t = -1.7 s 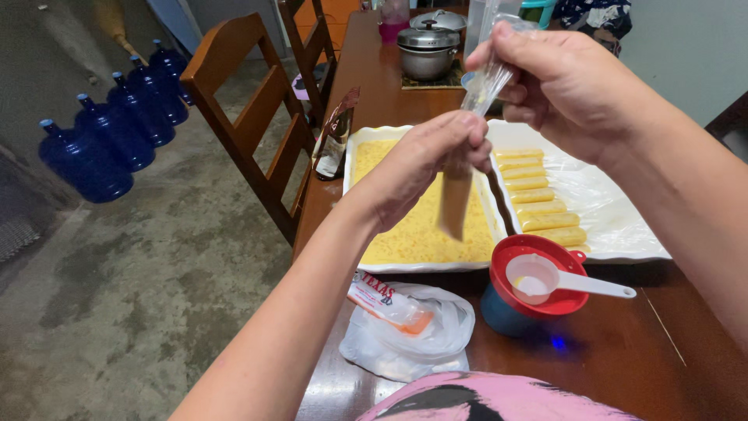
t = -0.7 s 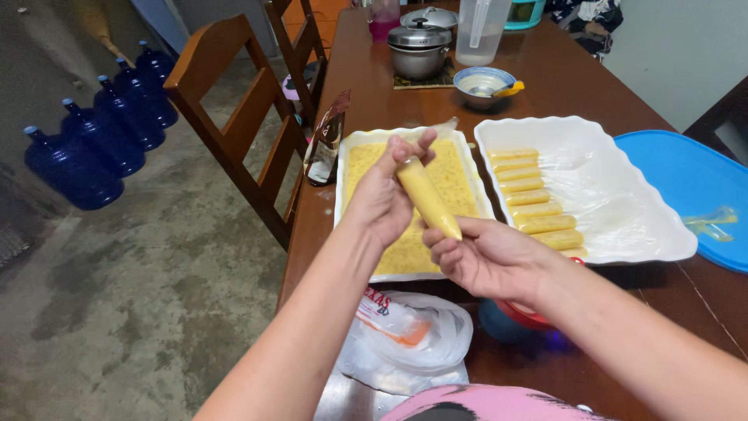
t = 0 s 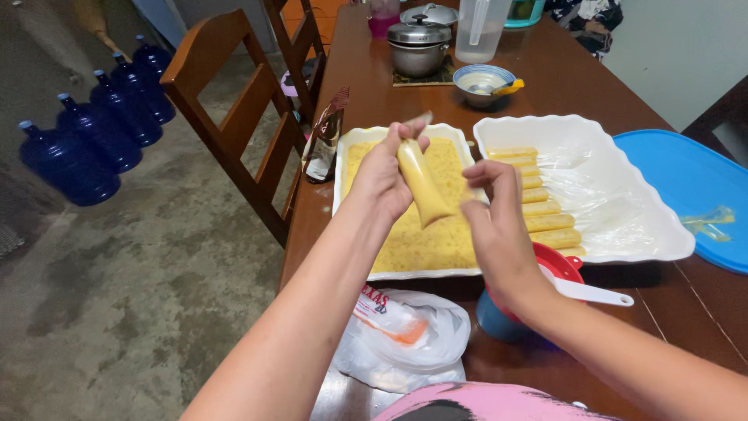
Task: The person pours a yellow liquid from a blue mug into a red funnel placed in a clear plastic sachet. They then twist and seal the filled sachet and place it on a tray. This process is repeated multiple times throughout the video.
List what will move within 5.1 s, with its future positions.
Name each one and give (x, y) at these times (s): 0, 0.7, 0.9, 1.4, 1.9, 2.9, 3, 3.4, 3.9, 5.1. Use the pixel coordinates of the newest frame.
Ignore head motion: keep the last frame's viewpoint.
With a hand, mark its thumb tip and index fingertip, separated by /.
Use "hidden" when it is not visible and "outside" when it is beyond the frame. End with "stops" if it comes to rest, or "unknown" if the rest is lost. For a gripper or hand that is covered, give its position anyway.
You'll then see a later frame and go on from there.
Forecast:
clear plastic sachet: (422, 182) (438, 196) (407, 209) (417, 181) (470, 123) (444, 177) (445, 176) (457, 123) (458, 177) (471, 133)
left hand: (397, 126)/(409, 134) (441, 153)/(449, 156) (450, 161)/(452, 176) (425, 116)/(437, 119) (489, 138)/(499, 142) (464, 113)/(471, 121) (461, 106)/(464, 111) (466, 110)/(461, 103) (452, 105)/(455, 107) (462, 89)/(447, 101)
right hand: (459, 215)/(449, 185) (460, 273)/(434, 272) (476, 192)/(447, 157) (481, 154)/(482, 156) (492, 106)/(490, 132) (475, 125)/(476, 133) (473, 117)/(472, 126) (475, 111)/(487, 114) (457, 108)/(454, 75) (473, 69)/(462, 74)

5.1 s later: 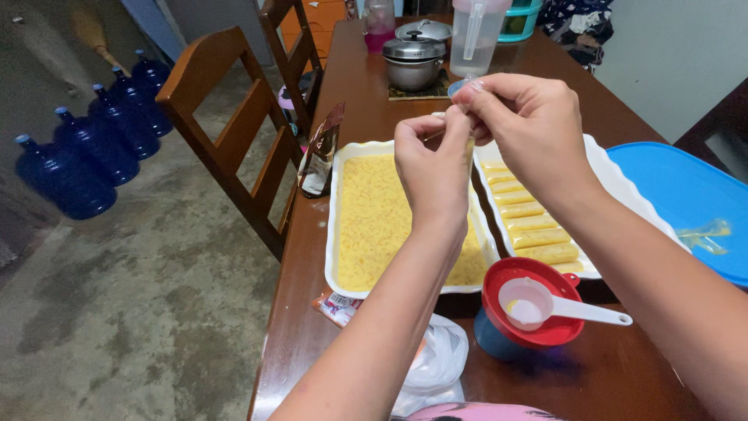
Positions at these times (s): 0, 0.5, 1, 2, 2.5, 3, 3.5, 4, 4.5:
clear plastic sachet: (467, 152) (478, 185) (480, 112) (484, 192) (530, 173) (530, 213) (514, 216) (474, 226) (474, 226)
printed packet of plastic sachets: (341, 310) (341, 310) (341, 310) (341, 310) (341, 310) (341, 310) (384, 330) (348, 302) (323, 311)
left hand: (459, 109)/(443, 120) (482, 123)/(475, 130) (493, 144)/(489, 155) (518, 127)/(529, 147) (557, 122)/(574, 124) (423, 219)/(427, 212) (409, 312)/(401, 318) (395, 315)/(392, 316) (379, 326)/(377, 326)
right hand: (469, 91)/(459, 94) (475, 96)/(472, 92) (499, 7)/(488, 28) outside/(548, 10) (554, 146)/(541, 128) (556, 202)/(559, 206) (484, 216)/(484, 208) (418, 325)/(408, 314) (393, 350)/(384, 334)

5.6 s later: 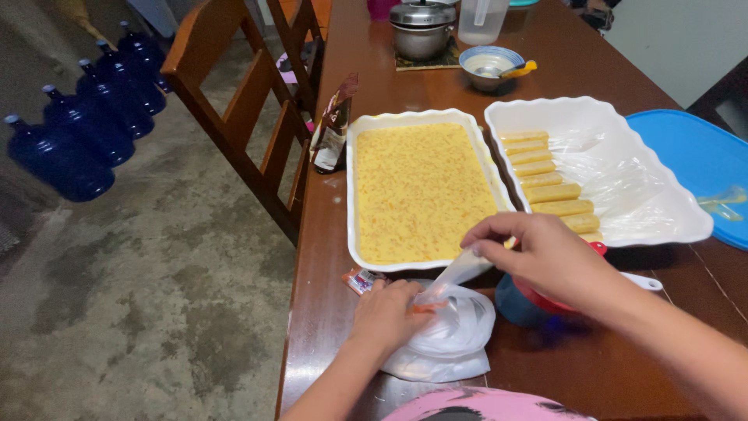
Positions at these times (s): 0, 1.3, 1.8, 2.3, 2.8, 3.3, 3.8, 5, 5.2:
clear plastic sachet: (459, 271) (404, 204) (396, 213) (411, 192) (397, 146) (398, 277) (432, 295) (463, 335) (441, 324)
clear plastic sachet: hidden hidden hidden hidden hidden hidden hidden (590, 371) (570, 362)
printed packet of plastic sachets: (380, 290) (414, 328) stops
left hand: (434, 319)/(422, 292) (373, 121)/(384, 130) (354, 132)/(364, 137) (357, 86)/(369, 93) (285, 111)/(300, 112) (366, 249)/(352, 244) (424, 264)/(423, 267) (450, 328)/(443, 312) (426, 332)/(420, 299)
right hand: (472, 252)/(464, 246) (482, 245)/(458, 227) unknown

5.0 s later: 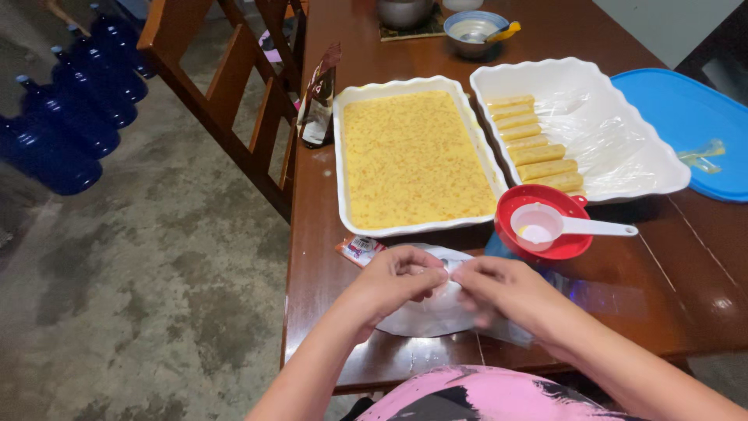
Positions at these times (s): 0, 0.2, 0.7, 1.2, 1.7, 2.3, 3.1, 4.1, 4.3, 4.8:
clear plastic sachet: (456, 287) (434, 277) (466, 272) (501, 285) (517, 283) (541, 281) (544, 254) (442, 281) (451, 281) (459, 283)
clear plastic sachet: (573, 304) (557, 304) (506, 306) (578, 317) stops
red funnel: (543, 222) (543, 222) (543, 222) (543, 222) (557, 220) (551, 166) (516, 178) (416, 210) (423, 201) (423, 204)
white plastic measuring scoop: (560, 226) (560, 226) (560, 226) (560, 226) (570, 218) (566, 163) (532, 173) (473, 140) (474, 163) (478, 191)
left hand: (443, 278)/(437, 267) (421, 283)/(414, 255) (442, 248)/(434, 230) (472, 242)/(469, 222) (484, 246)/(482, 225) (486, 244)/(484, 224) (479, 226)/(481, 213) (406, 255)/(407, 246) (415, 250)/(416, 239) (415, 249)/(408, 239)
right hand: (463, 284)/(460, 289) (525, 319)/(530, 301) (501, 292)/(498, 270) (612, 204)/(608, 205) (577, 192)/(577, 206) (565, 150)/(561, 158) (517, 155)/(513, 165) (485, 150)/(497, 142) (484, 168)/(491, 165) (487, 180)/(491, 189)

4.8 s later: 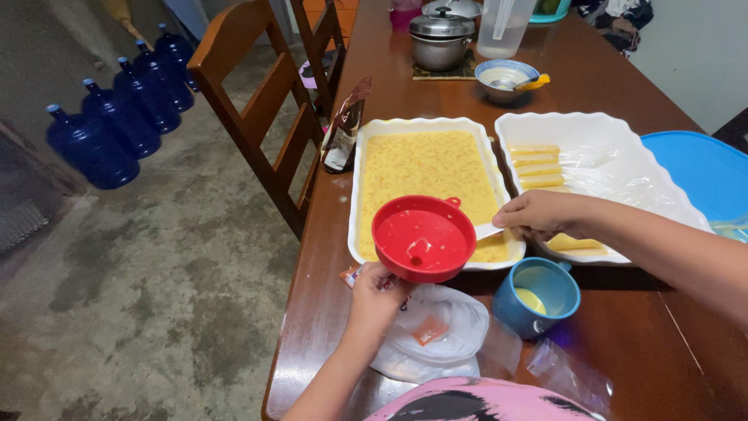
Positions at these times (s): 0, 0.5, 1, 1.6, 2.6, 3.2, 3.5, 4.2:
clear plastic sachet: (456, 322) (455, 311) (464, 297) (445, 278) (446, 271) stops
red funnel: (423, 237) (416, 233) (439, 216) (449, 204) (472, 182) (493, 172) (513, 172) (561, 280)
white plastic measuring scoop: (483, 232) (479, 209) (488, 161) (485, 164) (485, 186) (509, 174) (527, 179) (570, 293)
left hand: (415, 281)/(410, 269) (412, 273)/(409, 264) (432, 256)/(427, 246) (439, 245)/(436, 231) (456, 232)/(455, 209) (465, 228)/(468, 217) (470, 227)/(475, 218) (466, 227)/(465, 223)
right hand: (497, 221)/(501, 229) (516, 206)/(513, 221) (539, 156)/(548, 176) (548, 183)/(549, 167) (539, 102)/(518, 120) (518, 136)/(510, 138) (539, 139)/(527, 138) (584, 248)/(582, 248)

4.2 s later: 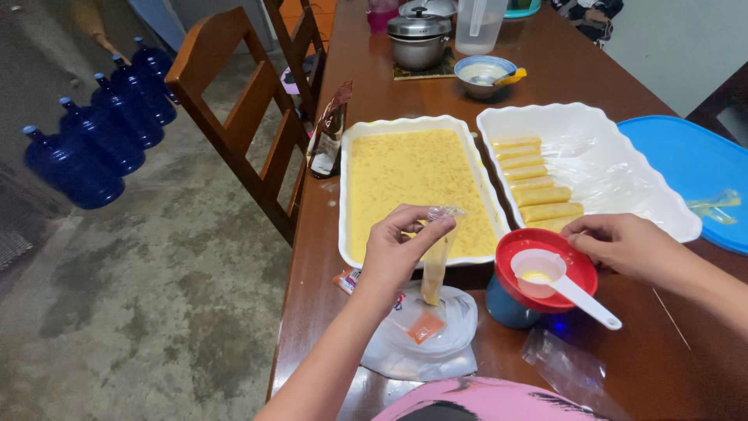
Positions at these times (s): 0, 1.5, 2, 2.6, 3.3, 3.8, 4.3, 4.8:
clear plastic sachet: (435, 269) (435, 274) (462, 215) (468, 203) (453, 180) (441, 206) (443, 196) (392, 229)
red funnel: (546, 269) (529, 267) stops
left hand: (449, 224)/(448, 220) (448, 223)/(460, 226) (471, 149)/(484, 179) (498, 104)/(491, 155) (409, 129)/(416, 146) (405, 141)/(419, 156) (436, 155)/(450, 157) (451, 174)/(442, 199)
right hand: (567, 236)/(565, 236) (437, 195)/(425, 187) (507, 19)/(488, 64) outside (484, 191)/(474, 187) (459, 235)/(452, 218) (458, 264)/(440, 255) (476, 188)/(480, 174)

